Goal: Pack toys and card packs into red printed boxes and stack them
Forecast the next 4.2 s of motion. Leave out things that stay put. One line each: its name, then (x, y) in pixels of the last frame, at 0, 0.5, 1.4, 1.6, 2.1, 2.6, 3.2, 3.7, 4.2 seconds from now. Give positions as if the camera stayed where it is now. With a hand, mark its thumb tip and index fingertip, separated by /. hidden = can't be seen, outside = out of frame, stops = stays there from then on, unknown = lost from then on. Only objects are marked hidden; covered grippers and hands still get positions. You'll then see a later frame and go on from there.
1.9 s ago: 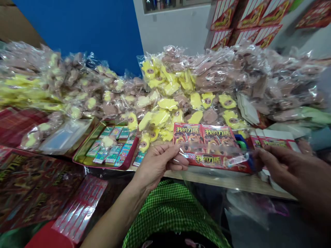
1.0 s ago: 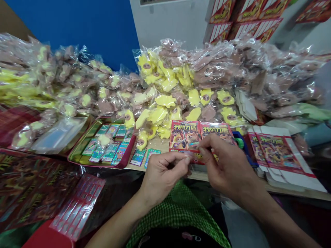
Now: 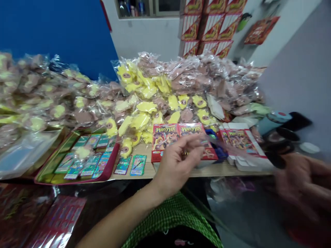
clear plastic wrapping film: (228, 186) (263, 218) (199, 180) (203, 187) (202, 190) (201, 189) stops
left hand: (205, 152)/(203, 142) (224, 163)/(222, 150) (171, 152)/(171, 154) (179, 156)/(182, 156) (181, 160)/(180, 165) (178, 162)/(183, 166) (176, 158)/(177, 160) (174, 161)/(180, 163) (173, 161)/(181, 165)

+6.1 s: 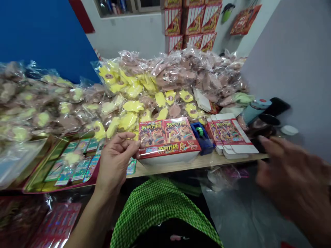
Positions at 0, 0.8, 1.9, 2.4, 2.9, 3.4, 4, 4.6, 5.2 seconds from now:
clear plastic wrapping film: (178, 176) (176, 171) (173, 169) (175, 170) (169, 167) (169, 167) (170, 167) (169, 169) (169, 174)
left hand: (141, 142)/(133, 137) (134, 153)/(137, 151) (142, 152)/(132, 159) (144, 151)/(133, 158) stops
right hand: (249, 158)/(249, 139) (199, 148)/(200, 147) (192, 145)/(199, 149) (193, 143)/(199, 148) (195, 140)/(201, 145) (197, 143)/(201, 147) (199, 137)/(203, 143) (197, 140)/(202, 145) (201, 142)/(203, 142)

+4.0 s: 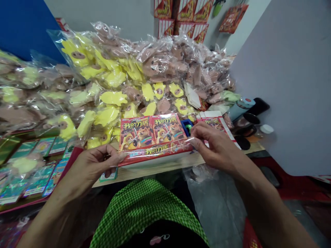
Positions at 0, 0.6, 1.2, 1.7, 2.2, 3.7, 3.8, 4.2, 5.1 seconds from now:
clear plastic wrapping film: (158, 176) (157, 177) (155, 182) (161, 185) (165, 182) (160, 180) (159, 181) (160, 178) (157, 177)
left hand: (127, 155)/(114, 165) (125, 158)/(114, 164) (127, 156)/(114, 164) (123, 160)/(121, 149) (124, 165)/(132, 161) (109, 162)/(108, 174) (113, 161)/(110, 173) (118, 158)/(113, 166) (121, 158)/(117, 166)
right hand: (191, 138)/(196, 146) (188, 141)/(193, 146) (192, 143)/(194, 142) (213, 173)/(215, 180) (241, 155)/(237, 153) unknown

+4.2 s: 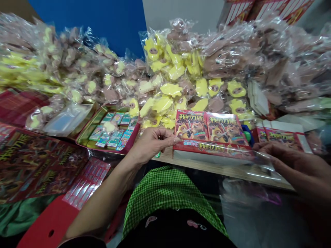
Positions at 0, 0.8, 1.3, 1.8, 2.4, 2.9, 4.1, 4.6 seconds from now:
clear plastic wrapping film: (217, 172) (209, 171) (211, 172) (210, 171) (208, 170) (189, 136) (208, 112) (209, 123)
left hand: (180, 141)/(172, 146) (180, 142)/(173, 147) (184, 142)/(175, 146) (184, 142)/(175, 146) (177, 147)/(179, 132) (198, 104)/(194, 110) (187, 109)/(183, 110) unknown
right hand: (266, 156)/(258, 163) (252, 151)/(255, 159) (253, 148)/(257, 156) (252, 148)/(257, 156) (262, 151)/(262, 151) (257, 146)/(247, 126) (217, 111)/(225, 111) unknown

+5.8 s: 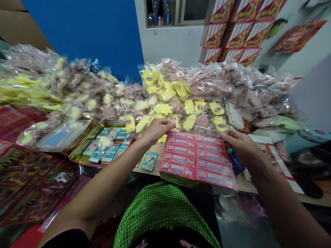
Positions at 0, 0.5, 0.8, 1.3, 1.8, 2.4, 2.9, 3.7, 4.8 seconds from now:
red printed display box: (197, 161) (197, 161) (197, 161) (196, 160) (194, 150) stops
clear plastic wrapping film: (197, 141) (197, 140) (197, 140) (197, 148) (194, 148) (195, 146) (192, 151) (194, 151) (196, 150)
right hand: (216, 136)/(222, 140) (213, 136)/(219, 139) (212, 135)/(220, 140) (209, 138)/(214, 139) (219, 156)/(217, 153) (181, 144)/(175, 144) (175, 150)/(173, 158) (175, 151)/(169, 156) unknown

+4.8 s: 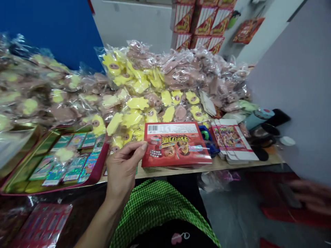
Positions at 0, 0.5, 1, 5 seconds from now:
left hand: (147, 145)/(144, 144) (152, 146)/(146, 143) (148, 141)/(148, 143) (183, 187)/(182, 179)

